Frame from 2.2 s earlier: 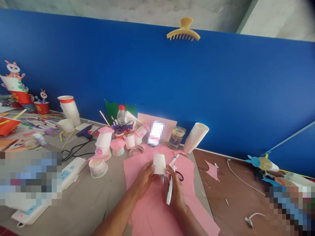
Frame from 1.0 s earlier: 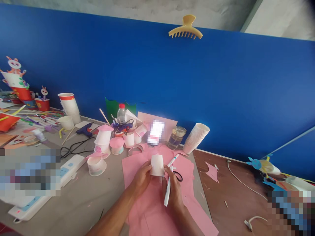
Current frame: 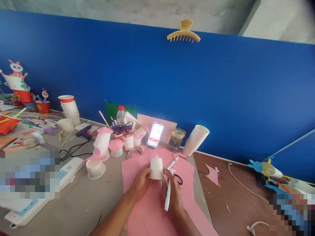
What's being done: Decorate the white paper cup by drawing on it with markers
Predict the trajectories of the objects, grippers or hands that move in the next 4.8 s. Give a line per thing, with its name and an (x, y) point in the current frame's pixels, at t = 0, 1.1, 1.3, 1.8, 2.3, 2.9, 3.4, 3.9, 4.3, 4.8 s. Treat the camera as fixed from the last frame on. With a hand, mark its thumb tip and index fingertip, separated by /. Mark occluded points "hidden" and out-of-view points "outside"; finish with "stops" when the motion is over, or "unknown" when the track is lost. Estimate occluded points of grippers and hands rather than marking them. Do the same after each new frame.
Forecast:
white marker with pink tip: (168, 195) (168, 199) (168, 199) (167, 201) (167, 206) (170, 205) (170, 207) (170, 203) (169, 204) (167, 201)
left hand: (153, 167)/(159, 163) (149, 161)/(157, 164) (150, 161)/(158, 162) (151, 162)/(156, 160) (148, 161)/(154, 164) (146, 159)/(155, 164) (147, 161)/(152, 165) (147, 161)/(153, 165) stops
right hand: (165, 180)/(164, 171) (165, 182)/(165, 173) (165, 183)/(164, 174) (164, 184)/(163, 176) (163, 187)/(161, 179) (162, 194)/(164, 177) (162, 195)/(159, 183) (162, 192)/(158, 186) stops

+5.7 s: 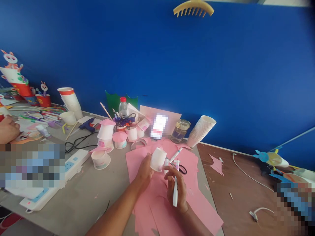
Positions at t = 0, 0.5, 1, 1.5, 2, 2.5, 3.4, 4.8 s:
white paper cup: (158, 160) (158, 160) (159, 158) (159, 158) (155, 156) (157, 155) (153, 155) (160, 160)
white marker with pink tip: (175, 189) (171, 188) (170, 186) (168, 189) (167, 189) (167, 188) (166, 188) (169, 161)
right hand: (170, 177)/(167, 168) (165, 178)/(165, 170) (165, 177)/(164, 169) (163, 180)/(160, 173) (163, 180)/(159, 173) (162, 180)/(158, 172) (162, 180)/(159, 172) (162, 155)/(168, 145)

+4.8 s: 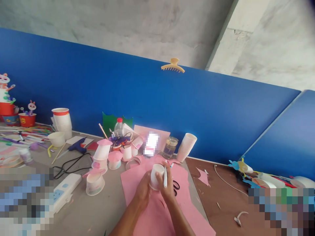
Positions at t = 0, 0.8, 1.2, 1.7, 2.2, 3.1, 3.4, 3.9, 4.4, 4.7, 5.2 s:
white paper cup: (157, 177) (142, 172) (149, 176) (151, 178) (151, 176) (153, 183) stops
white marker with pink tip: (165, 177) (165, 179) (165, 177) (159, 171) (156, 168) (162, 176) (162, 177) (159, 179) (161, 178) (160, 176) (156, 179)
pink paper circle: hidden (152, 166) (152, 166) (152, 166) (150, 164) (154, 176) stops
left hand: (153, 172)/(158, 171) (146, 173)/(139, 164) (151, 179)/(147, 170) (152, 181)/(150, 172) (151, 182)/(150, 173) (155, 184)/(152, 179) (155, 185)/(153, 177) (156, 185)/(154, 180) unknown
right hand: (159, 172)/(163, 162) (163, 172)/(164, 165) (162, 172)/(164, 165) (156, 168)/(155, 161) (156, 168)/(151, 160) (159, 177)/(154, 167) (160, 181)/(154, 166) (158, 184)/(150, 168) (158, 182)/(152, 167) (156, 178)/(152, 165) (154, 182)/(149, 167)

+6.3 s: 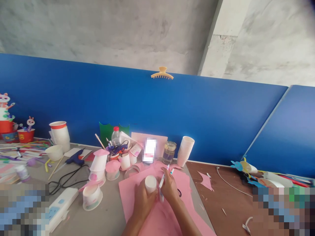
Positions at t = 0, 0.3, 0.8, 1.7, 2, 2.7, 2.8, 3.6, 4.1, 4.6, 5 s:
white marker with pink tip: (163, 179) (173, 175) (176, 180) (163, 194) (168, 186) (177, 181) (177, 183) (178, 185) stops
pink paper circle: (160, 174) (171, 170) (167, 181) hidden hidden hidden hidden hidden hidden hidden hidden
small translucent glue tube: (161, 196) (161, 196) (161, 196) (160, 190) (161, 185) (167, 180) (166, 181) (162, 184) stops
left hand: (154, 189)/(153, 181) (154, 190)/(153, 181) (154, 192)/(153, 181) (156, 190)/(153, 182) (153, 192)/(154, 182) (156, 192)/(152, 176) (157, 192)/(153, 178) (154, 190)/(157, 186) stops
right hand: (160, 177)/(160, 168) (169, 170)/(170, 164) (174, 179)/(172, 173) (163, 192)/(161, 186) (163, 185)/(163, 180) (170, 179)/(170, 174) stops

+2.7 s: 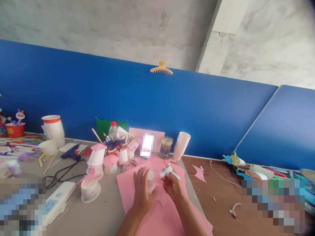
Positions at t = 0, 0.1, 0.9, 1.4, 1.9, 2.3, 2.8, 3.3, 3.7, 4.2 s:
small translucent glue tube: (164, 172) (163, 174) (160, 177) (160, 178) (160, 179) (159, 178) (160, 179) (159, 176) (159, 179) (160, 179)
left hand: (153, 185)/(149, 170) (154, 185)/(151, 172) (152, 183)/(154, 178) (153, 183)/(155, 179) stops

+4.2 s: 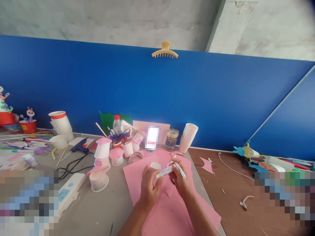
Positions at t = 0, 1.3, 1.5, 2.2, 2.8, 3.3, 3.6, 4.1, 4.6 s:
white paper cup: (156, 167) (156, 170) (157, 172) (163, 177) (161, 179) (164, 178) (164, 178) (161, 175) (151, 165)
white marker with pink tip: (180, 170) (181, 169) (182, 169) (179, 173) (180, 171) (183, 168) (180, 171) (190, 169) (185, 167)
small translucent glue tube: (165, 172) (168, 166) (169, 166) (169, 168) (170, 168) (172, 166) (171, 166) (178, 163) (175, 164)
left hand: (159, 176)/(160, 173) (158, 175)/(149, 160) (159, 178)/(153, 163) (166, 186)/(167, 178) (163, 179)/(156, 163) (165, 187)/(168, 173) (164, 188)/(168, 173) (165, 179)/(162, 168) (150, 164)/(152, 162)
right hand: (173, 164)/(172, 161) (174, 162)/(175, 160) (175, 161)/(176, 159) (171, 166)/(173, 161) (172, 164)/(172, 160) (176, 161)/(175, 159) (172, 163)/(172, 160) (183, 160)/(181, 161) (177, 160)/(176, 164)

